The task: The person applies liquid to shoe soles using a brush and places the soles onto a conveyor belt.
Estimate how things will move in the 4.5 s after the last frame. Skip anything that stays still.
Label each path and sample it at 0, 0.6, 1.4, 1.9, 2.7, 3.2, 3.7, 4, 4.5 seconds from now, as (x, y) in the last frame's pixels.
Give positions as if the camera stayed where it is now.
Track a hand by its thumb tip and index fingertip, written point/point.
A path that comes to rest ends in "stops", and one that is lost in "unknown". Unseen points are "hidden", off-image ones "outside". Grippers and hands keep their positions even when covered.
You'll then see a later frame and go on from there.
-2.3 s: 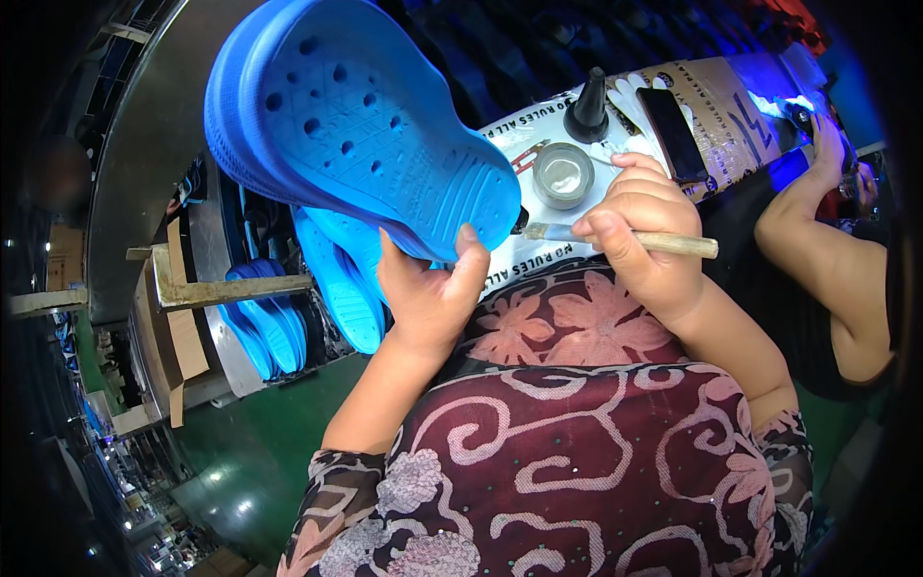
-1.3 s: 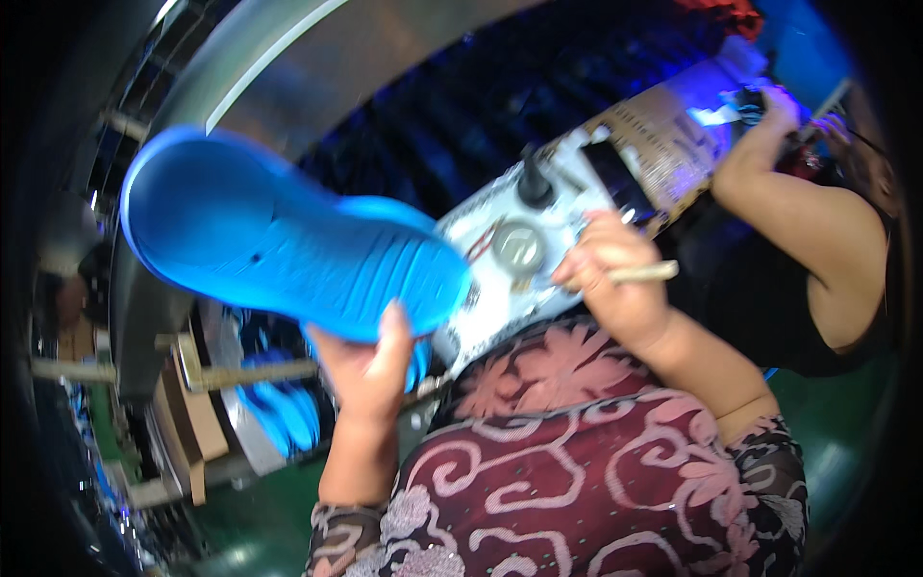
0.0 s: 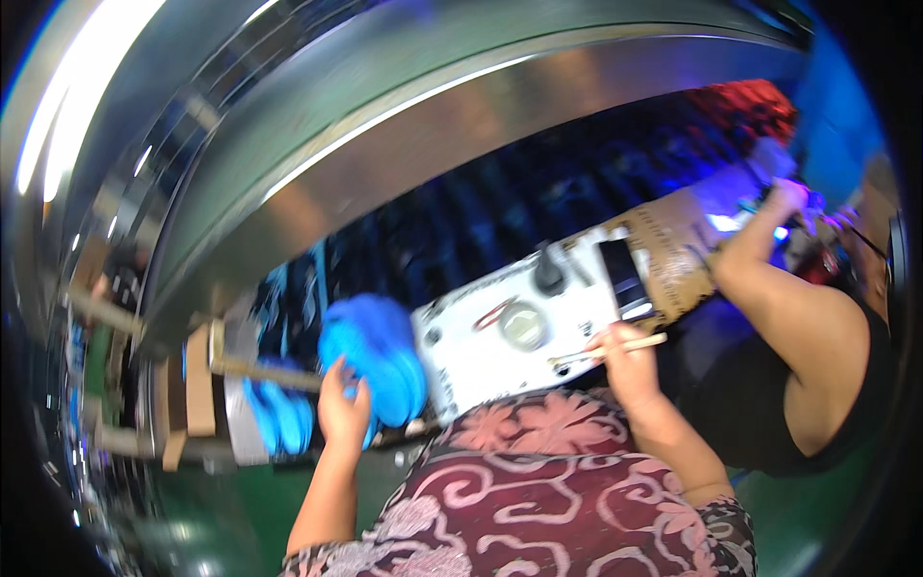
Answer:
wooden-handled brush: (609, 349) (583, 358) (562, 363) (544, 379) (541, 385) (532, 390) (561, 370) (622, 370) (667, 345)
blue shoe sole: (375, 358) (375, 358) (385, 314) (405, 299) (410, 305) (395, 303) (383, 296) (461, 322) (774, 0)
left hand: (363, 383)/(343, 360) (366, 387)/(351, 376) (418, 364)/(394, 325) (437, 363)/(413, 320) (445, 371)/(423, 331) (443, 365)/(422, 336) (432, 359)/(415, 330) (438, 393)/(451, 325) outside
right hand: (601, 332)/(588, 350) (582, 332)/(572, 357) (553, 337)/(545, 359) (518, 365)/(530, 377) (513, 378)/(530, 385) (506, 376)/(516, 387) (546, 347)/(545, 370) (610, 344)/(596, 364) (669, 324)/(653, 340)

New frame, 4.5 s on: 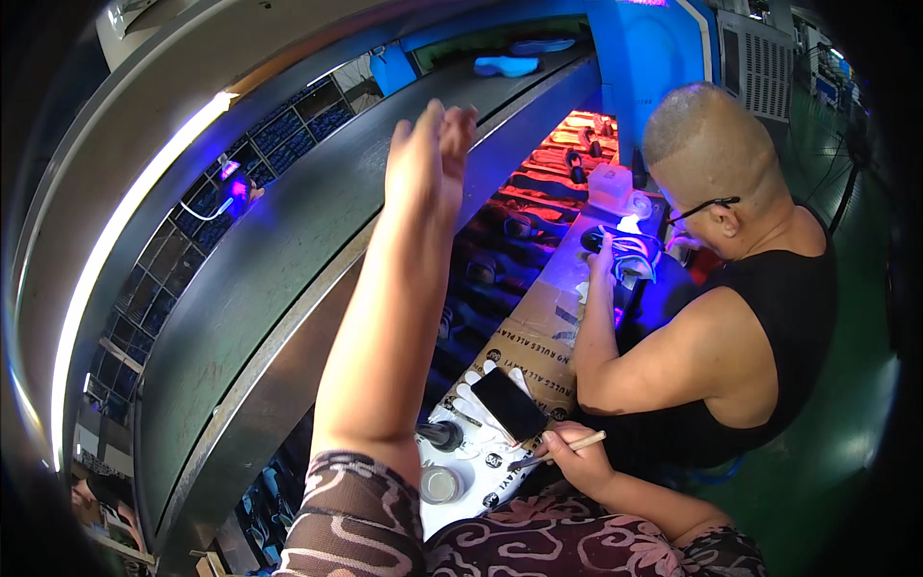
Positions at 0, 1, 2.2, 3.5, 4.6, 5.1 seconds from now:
wooden-handled brush: (557, 452) (469, 468) (423, 526) (426, 526) (420, 538) (488, 496)
blue shoe sole: (320, 569) (320, 569) (313, 507) (318, 503) (349, 506) (304, 513)
left hand: (427, 100)/(434, 110) outside (369, 542)/(348, 526) (376, 545)/(353, 530) (382, 547)/(358, 533) (334, 559)/(321, 521)
right hand: (547, 437)/(544, 453) (452, 459)/(458, 470) (402, 516)/(414, 524) (401, 525)/(420, 527) (394, 538)/(409, 535) (461, 487)/(468, 501)

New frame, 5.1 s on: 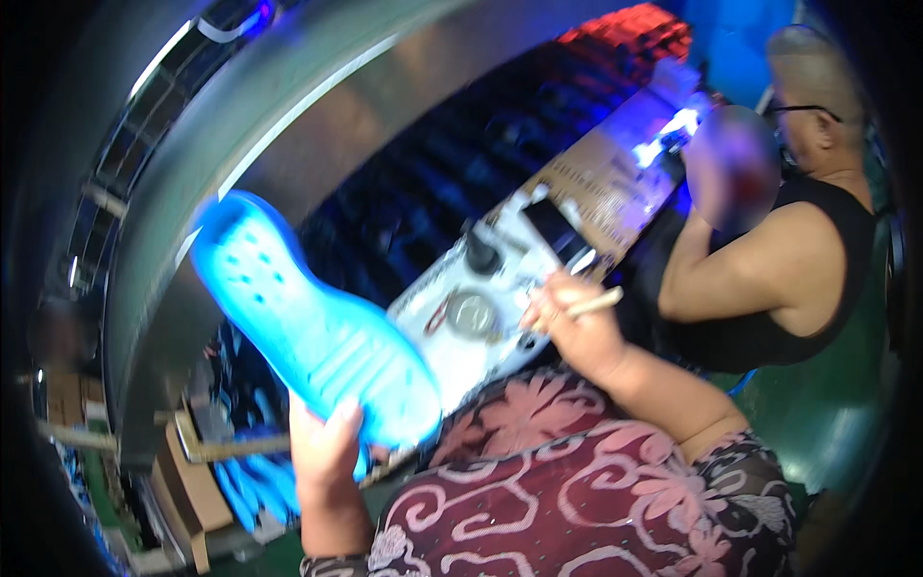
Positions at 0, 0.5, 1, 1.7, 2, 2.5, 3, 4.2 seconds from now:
wooden-handled brush: (565, 313) (629, 283) (592, 302) (549, 315) (536, 317) (483, 367) stops
blue shoe sole: (317, 325) outside outside hidden hidden hidden hidden hidden
blue shoe sole: (339, 387) (339, 387) (339, 387) (339, 387) (350, 390) (337, 316) (330, 309) (315, 338)
left hand: (353, 404)/(333, 347) outside (351, 359)/(328, 327) (355, 420)/(345, 419) (352, 421)/(356, 408) (401, 386)/(369, 356) (401, 385)/(367, 357) (402, 383)/(384, 366)
right hand: (536, 297)/(534, 321) (621, 259)/(612, 283) (581, 281)/(568, 304) (542, 285)/(538, 316) (527, 287)/(522, 319) (451, 358)/(465, 373) stops

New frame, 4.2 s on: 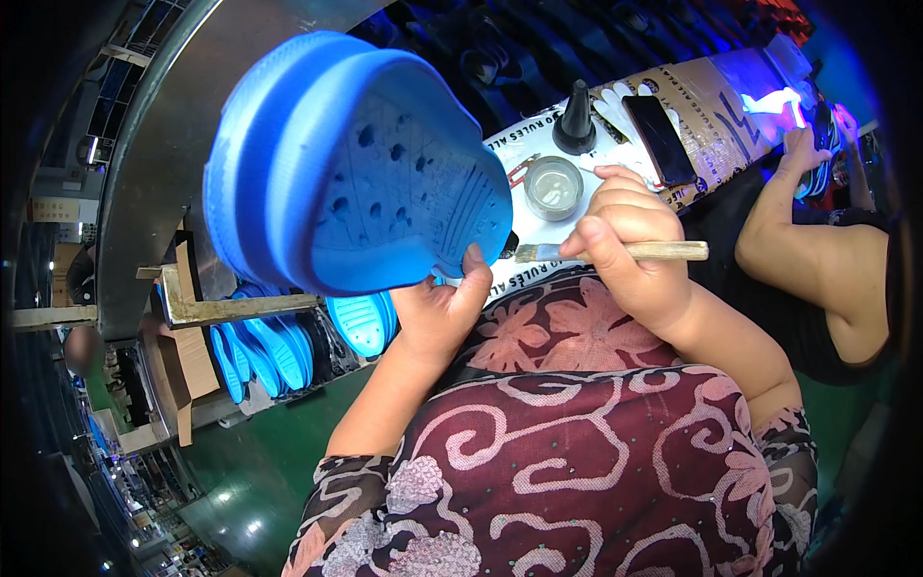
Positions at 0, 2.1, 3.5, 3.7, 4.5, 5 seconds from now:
wooden-handled brush: (609, 251) (650, 214) (601, 264) (600, 270) (628, 250) (709, 237)
blue shoe sole: (361, 320) (347, 260) (388, 166) (366, 174) (363, 155) (703, 83)
left hand: (475, 252)/(460, 224) (370, 306)/(370, 281) (462, 268)/(423, 224) (456, 266)/(417, 228) (456, 255)/(438, 220) (655, 210)/(635, 100)
right hand: (574, 230)/(577, 252) (652, 175)/(632, 209) (570, 246)/(573, 267) (571, 250)/(575, 273) (609, 217)/(603, 247) (708, 208)/(688, 233)

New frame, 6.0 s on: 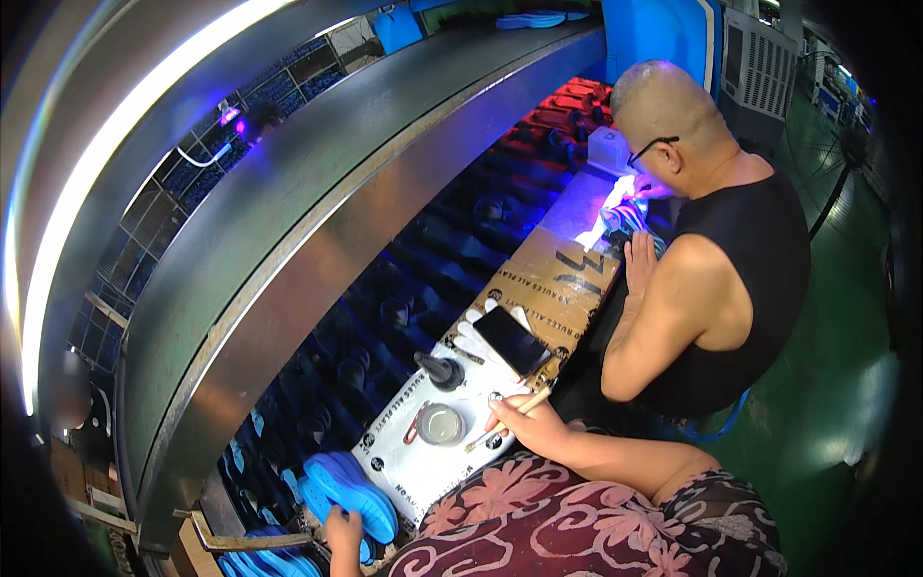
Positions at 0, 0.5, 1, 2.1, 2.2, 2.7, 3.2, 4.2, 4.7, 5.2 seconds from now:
wooden-handled brush: (509, 418) (509, 427) (446, 452) (446, 476) (441, 482) (438, 485) (449, 472) (568, 400) (565, 381) (499, 425)
blue shoe sole: (350, 493) (347, 499) (310, 473) (312, 461) (310, 464) (306, 478) (308, 471) (484, 262) (537, 22) (537, 22)
left hand: (352, 512)/(337, 504) (353, 515)/(347, 509) (375, 499)/(353, 479) (383, 491)/(362, 477) (385, 489)/(365, 477) (386, 490)/(363, 475) (385, 491)/(371, 475) (461, 339)/(480, 283) (421, 276)/(415, 252) (339, 541)/(331, 542)
right hand: (493, 406)/(488, 426) (500, 403)/(497, 430) (423, 436)/(434, 457) (418, 479)/(436, 476) (416, 484)/(434, 481) (415, 486)/(432, 483) (419, 468)/(435, 476) (552, 383)/(548, 403) (551, 368)/(546, 386) (483, 412)/(482, 431)

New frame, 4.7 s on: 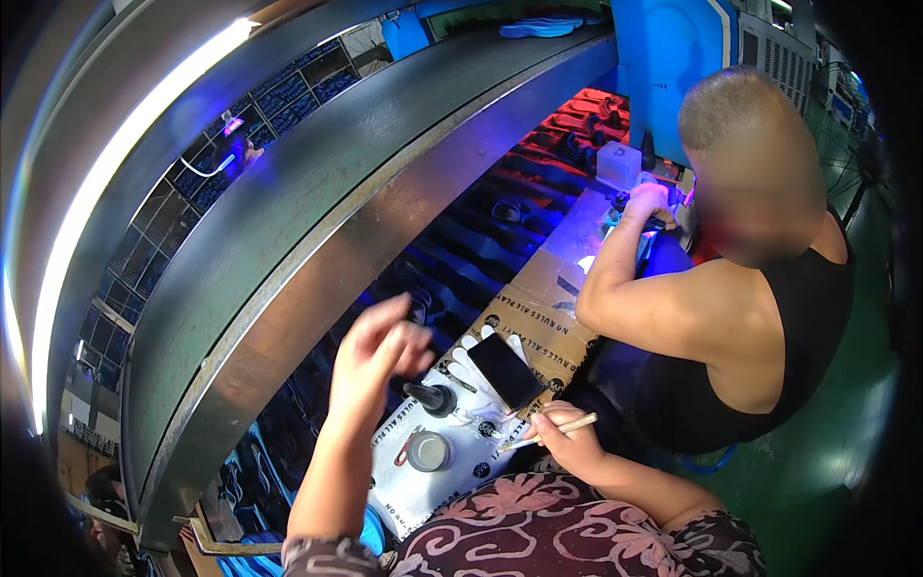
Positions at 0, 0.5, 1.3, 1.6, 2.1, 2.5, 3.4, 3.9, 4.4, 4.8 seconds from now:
wooden-handled brush: (548, 433) (480, 472) (438, 451) (443, 453) (413, 517) (415, 514) (411, 519) (409, 521) (427, 513) (513, 466)
blue shoe sole: (297, 560) (297, 560) (290, 539) (287, 528) (278, 509) (283, 508) (281, 505) (283, 503) (269, 501) (367, 448)
left hand: (391, 337)/(388, 306) (332, 560)/(324, 560) (325, 559)/(330, 551) (346, 543)/(332, 531) (361, 526)/(336, 507) (363, 529)/(338, 510) (363, 527)/(342, 519) (362, 527)/(346, 519) (347, 522)/(331, 507) (370, 510)/(380, 444)
right hand: (534, 420)/(529, 436) (463, 460)/(464, 476) (422, 450)/(435, 452) (424, 447)/(438, 452) (389, 510)/(405, 515) (390, 512)/(408, 514) (385, 519)/(404, 517) (384, 519)/(402, 521) (404, 503)/(421, 512) (489, 457)/(493, 469)

